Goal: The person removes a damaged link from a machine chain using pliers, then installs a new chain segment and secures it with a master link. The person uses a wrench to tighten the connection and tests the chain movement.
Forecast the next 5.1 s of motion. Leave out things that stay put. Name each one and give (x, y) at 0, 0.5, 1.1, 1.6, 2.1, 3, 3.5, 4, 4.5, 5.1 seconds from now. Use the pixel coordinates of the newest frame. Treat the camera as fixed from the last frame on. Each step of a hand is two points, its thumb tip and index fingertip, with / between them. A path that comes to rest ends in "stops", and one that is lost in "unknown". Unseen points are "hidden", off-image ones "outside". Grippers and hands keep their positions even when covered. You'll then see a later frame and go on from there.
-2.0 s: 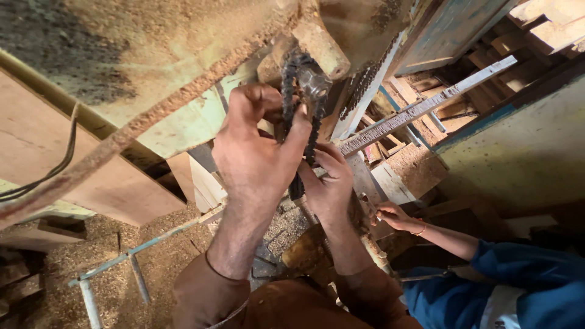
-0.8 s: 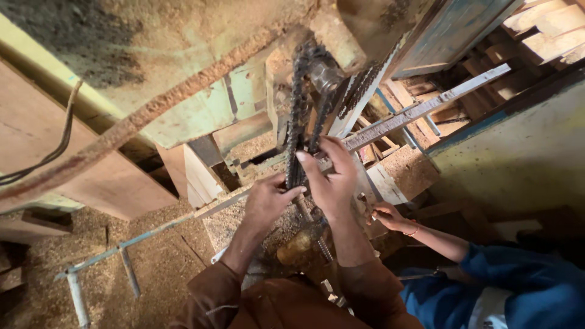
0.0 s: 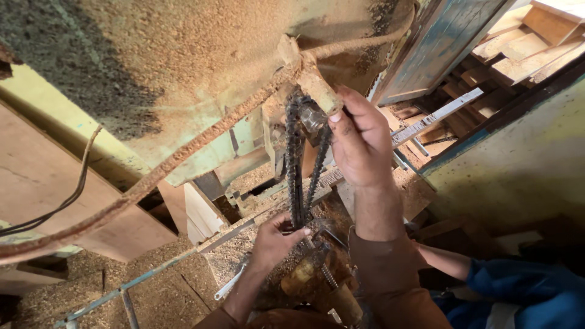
dark cutting chain on guide bar: (301, 160) (301, 162) (295, 149) stops
left hand: (307, 233)/(304, 226) (310, 237)/(305, 229) (288, 208)/(282, 196) (289, 210)/(282, 199) (273, 221)/(270, 205) outside outside/(192, 320) outside/(182, 309) (196, 312)/(188, 293) (210, 273)/(219, 265)
right hand: (338, 115)/(328, 92) (329, 115)/(325, 91) (311, 180)/(310, 169) (309, 198)/(308, 188) (335, 197)/(312, 198) (215, 292)/(214, 265) (191, 303)/(195, 299) outside/(169, 317) (231, 275)/(247, 252) (244, 254)/(244, 250)

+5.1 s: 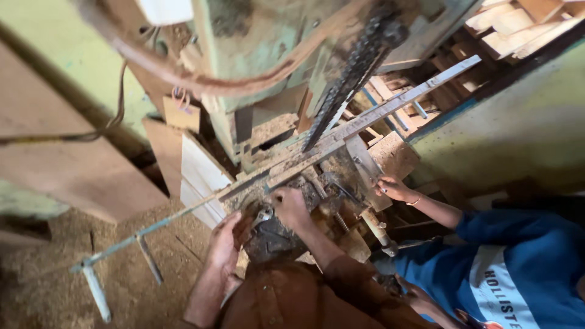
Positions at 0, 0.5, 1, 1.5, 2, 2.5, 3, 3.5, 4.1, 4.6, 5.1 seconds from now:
dark cutting chain on guide bar: (349, 80) (349, 80) (349, 80) (349, 80) (349, 80) (349, 80) (349, 80) (349, 80) (356, 73) (357, 66) (351, 75)
handful of sawdust: hidden hidden (178, 285) (177, 247) (194, 228) (181, 248) (210, 246) hidden hidden hidden hidden
left hand: (237, 215)/(242, 211) (206, 219)/(217, 223) (174, 263)/(179, 261) (176, 235)/(179, 233) (181, 215)/(196, 212) (158, 235)/(173, 231) (210, 239)/(205, 235) (230, 220)/(213, 215) (384, 77)/(350, 33) (384, 72)/(365, 27) (375, 71)/(350, 43)
right hand: (269, 198)/(268, 196) (251, 181)/(252, 168) (266, 130)/(275, 118) (231, 144)/(238, 140) (207, 191)/(213, 183) (217, 219)/(210, 224) (223, 256)/(197, 237) (296, 221)/(279, 215) (383, 65)/(383, 48) (380, 65)/(377, 53) (375, 66)/(373, 52)

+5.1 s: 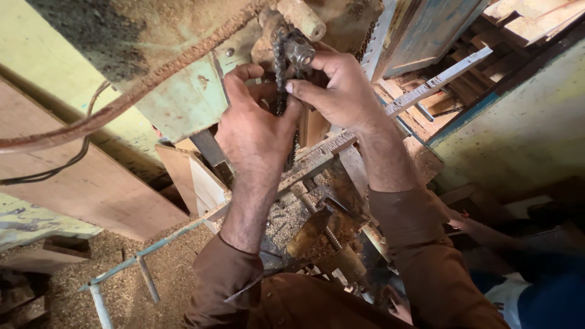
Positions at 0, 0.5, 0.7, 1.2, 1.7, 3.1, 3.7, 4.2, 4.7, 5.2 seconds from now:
dark cutting chain on guide bar: (286, 96) (288, 99) (287, 100) (289, 101) (289, 102) (287, 110) stops
steel bolt: hidden hidden hidden hidden hidden (271, 231) (259, 297) (295, 237) (323, 152) (300, 137)
small metal nut: hidden hidden hidden hidden hidden (215, 283) (224, 254) (235, 221) (276, 167) (271, 164)
left hand: (292, 93)/(253, 71) (290, 94)/(250, 73) (288, 94)/(249, 74) (289, 97)/(251, 76) (291, 95)/(256, 76) (213, 290)/(215, 279) outside/(218, 296) (247, 224)/(234, 200) (293, 164)/(283, 159) (287, 156)/(282, 152)
right hand: (288, 88)/(285, 75) (287, 88)/(286, 78) (286, 89)/(286, 80) (288, 90)/(292, 84) (289, 88)/(289, 82) (265, 237)/(265, 220) (277, 305)/(283, 290) (301, 245)/(306, 233) (325, 167)/(332, 158) (298, 150)/(307, 142)

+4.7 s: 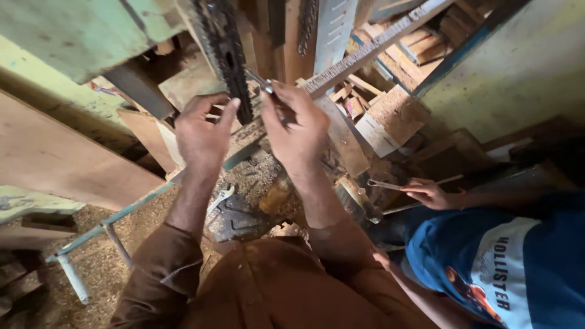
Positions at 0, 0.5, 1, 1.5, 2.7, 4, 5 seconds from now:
steel bolt: (259, 80) (233, 65) (228, 68) (230, 68) hidden hidden hidden
small metal nut: (218, 108) (213, 107) (213, 106) (212, 108) (187, 196) (204, 191) (214, 189)
left hand: (237, 103)/(225, 99) (231, 96)/(225, 91) (232, 95)/(222, 91) (233, 94)/(222, 96) (202, 195)/(199, 183) (200, 193)/(202, 186) (224, 197)/(223, 189)
right hand: (263, 99)/(270, 88) (233, 83)/(243, 71) (227, 76)/(241, 70) (227, 75)/(240, 81) (230, 72)/(237, 79) (233, 65)/(243, 76) (227, 58)/(236, 77)

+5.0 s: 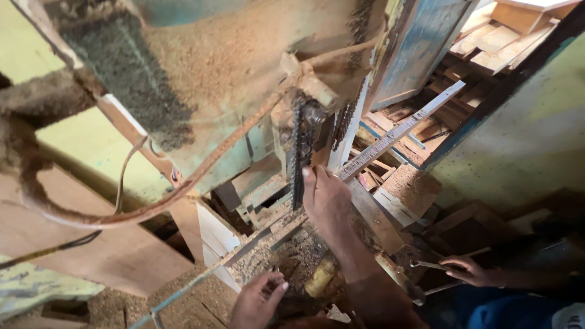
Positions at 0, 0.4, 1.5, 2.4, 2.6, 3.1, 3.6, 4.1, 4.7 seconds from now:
small metal nut: (274, 278) (282, 286) (286, 296) (271, 301) (263, 296) (261, 301) stops
left hand: (285, 287)/(281, 277) (294, 291)/(291, 279) (299, 301)/(296, 289) (286, 306)/(283, 294) (277, 305)/(274, 294) (277, 308)/(276, 298) (274, 312)/(274, 300) (273, 310)/(272, 298) (276, 307)/(274, 294)
right hand: (308, 171)/(310, 184) (307, 177)/(316, 178) (309, 183)/(312, 189) (313, 187)/(321, 182) (312, 172)/(310, 189) (314, 174)/(310, 192) (323, 174)/(315, 193) (321, 178)/(317, 194) (311, 180)/(309, 196)

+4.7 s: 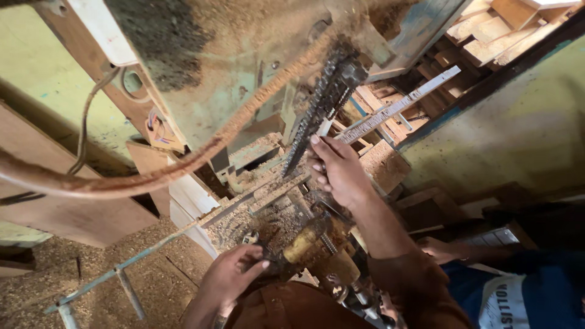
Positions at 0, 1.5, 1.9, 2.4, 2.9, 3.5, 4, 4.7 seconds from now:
steel bolt: (312, 140) (320, 141) (321, 139) (316, 138) (323, 139) (304, 141) (301, 159) (308, 171)
small metal nut: (250, 260) hidden hidden hidden hidden (241, 241) (264, 215) (298, 177)
left hand: (265, 265)/(261, 253) (310, 162)/(291, 148) (315, 146)/(286, 127) (316, 144)/(282, 123) (272, 207)/(249, 186) (253, 247)/(243, 229) (307, 174)/(293, 155) (307, 180)/(298, 168)
right hand: (314, 141)/(310, 158) (327, 140)/(323, 149) (325, 137)/(319, 150) (315, 144)/(319, 153) (323, 146)/(327, 149) (311, 144)/(323, 142) (319, 145)/(314, 157) (321, 167)/(331, 174)

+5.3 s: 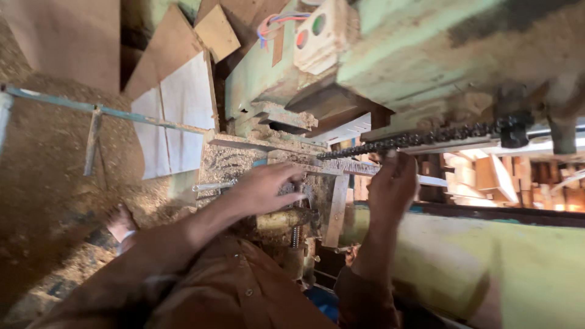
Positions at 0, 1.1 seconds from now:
steel bolt: (391, 152) (420, 160)
left hand: (300, 200)/(299, 174) (296, 218)/(308, 180)
right hand: (397, 154)/(388, 161) (450, 181)/(457, 169)

